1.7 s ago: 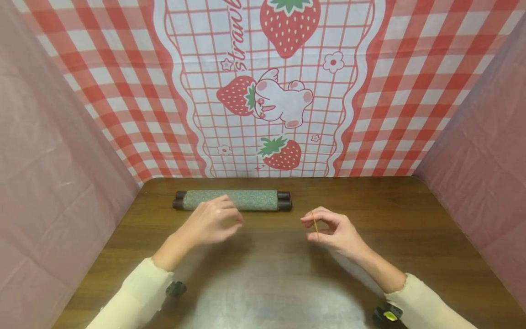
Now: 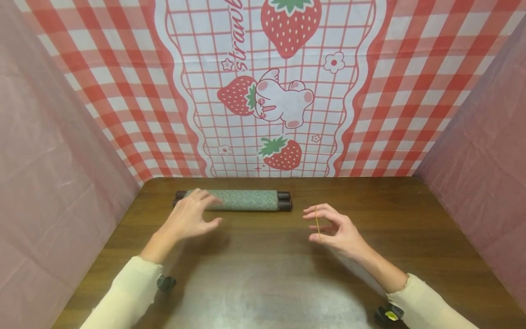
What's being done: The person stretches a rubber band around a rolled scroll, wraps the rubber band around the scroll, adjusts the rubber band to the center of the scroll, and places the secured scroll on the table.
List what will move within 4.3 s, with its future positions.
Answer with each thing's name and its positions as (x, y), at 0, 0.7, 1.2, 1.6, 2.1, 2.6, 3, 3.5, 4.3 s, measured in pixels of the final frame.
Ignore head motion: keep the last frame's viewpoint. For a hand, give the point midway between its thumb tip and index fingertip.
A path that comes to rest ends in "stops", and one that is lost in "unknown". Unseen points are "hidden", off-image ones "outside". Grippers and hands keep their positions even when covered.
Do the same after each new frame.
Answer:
yellow rubber band: (317, 224) (318, 225) (318, 225) (319, 226) (319, 227) (322, 231) (321, 235) stops
left hand: (226, 211) (223, 206) (221, 204) (220, 204) (219, 202) stops
right hand: (310, 227) (311, 230) (312, 231) (313, 231) (315, 231) (317, 232) (317, 237) stops

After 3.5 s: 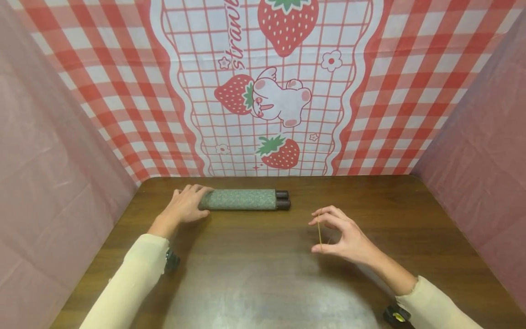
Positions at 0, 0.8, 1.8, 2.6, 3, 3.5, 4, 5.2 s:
green rolled scroll with dark ends: (232, 199) (232, 199) (231, 200) (231, 202) (230, 202) (228, 201) (224, 202) (221, 203)
left hand: (217, 199) (216, 199) (218, 200) (218, 203) (217, 204) (212, 203) (208, 202) (203, 203)

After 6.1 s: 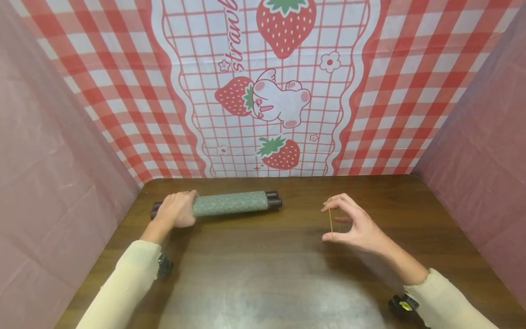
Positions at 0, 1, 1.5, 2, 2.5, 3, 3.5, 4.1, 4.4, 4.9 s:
green rolled scroll with dark ends: (218, 204) (214, 208) (213, 208) (213, 208) (214, 208) (219, 210) (223, 211) (227, 210) stops
yellow rubber band: (330, 221) (331, 218) (335, 213) (337, 213) (337, 214) (338, 215) (337, 216) (333, 215) (331, 214) (329, 212)

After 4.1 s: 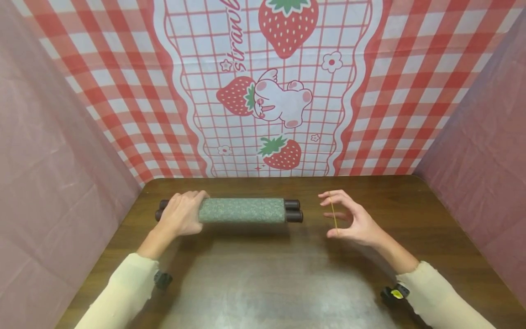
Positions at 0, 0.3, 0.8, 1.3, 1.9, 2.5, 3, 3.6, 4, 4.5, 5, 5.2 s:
green rolled scroll with dark ends: (228, 210) (230, 209) (233, 210) (238, 210) (242, 212) (247, 214) (251, 213) (253, 217) (252, 218) (252, 222) (252, 225) (252, 227)
yellow rubber band: (334, 216) (333, 215) (330, 213) (328, 212) (325, 213) (322, 214) (318, 213) (315, 212) (314, 212) (314, 215) (314, 218) (313, 222)
left hand: (210, 209) (210, 208) (212, 209) (216, 209) (220, 211) (225, 212) (227, 212) (229, 216) (228, 217) (228, 219) stops
right hand: (328, 220) (327, 219) (324, 217) (322, 217) (318, 217) (315, 217) (312, 216) (309, 216) stops

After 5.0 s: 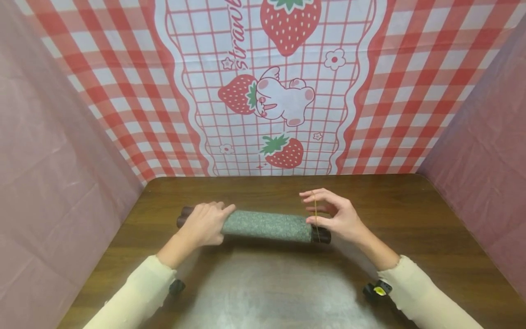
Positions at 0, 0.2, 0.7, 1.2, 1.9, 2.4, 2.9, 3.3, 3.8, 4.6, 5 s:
green rolled scroll with dark ends: (254, 224) (254, 227) (254, 228) (254, 228) (248, 214) (245, 206) (244, 205) (245, 203) (245, 201) (249, 199) (249, 197)
yellow rubber band: (316, 218) (316, 221) (315, 224) (316, 223) (308, 212) (302, 204) (302, 203) (302, 202) (303, 197) (304, 194) (303, 191)
left hand: (231, 220) (231, 221) (233, 221) (233, 220) (230, 214) (224, 211) (225, 210) (225, 210) (225, 211) (230, 211) (231, 210)
right hand: (309, 212) (310, 212) (309, 209) (308, 207) (306, 221) (303, 231) (301, 225) (301, 220) (303, 218) (308, 209) (307, 207)

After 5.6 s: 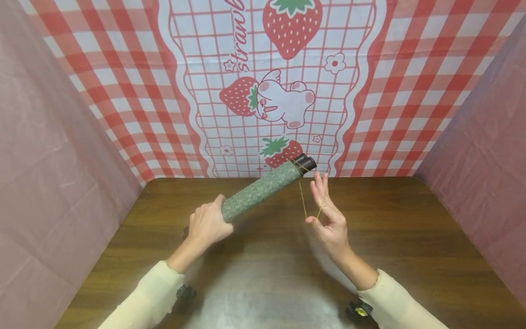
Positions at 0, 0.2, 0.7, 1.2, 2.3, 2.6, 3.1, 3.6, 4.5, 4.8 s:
green rolled scroll with dark ends: (250, 197) (250, 197) (250, 199) (249, 197) (246, 190) (244, 191) (243, 189) (240, 189) (238, 191) (237, 192)
left hand: (232, 212) (232, 212) (231, 212) (231, 211) (229, 207) (226, 207) (224, 204) (220, 204) (214, 202) (213, 201)
right hand: (314, 201) (317, 196) (313, 199) (313, 211) (330, 192) (334, 190) (335, 187) stops

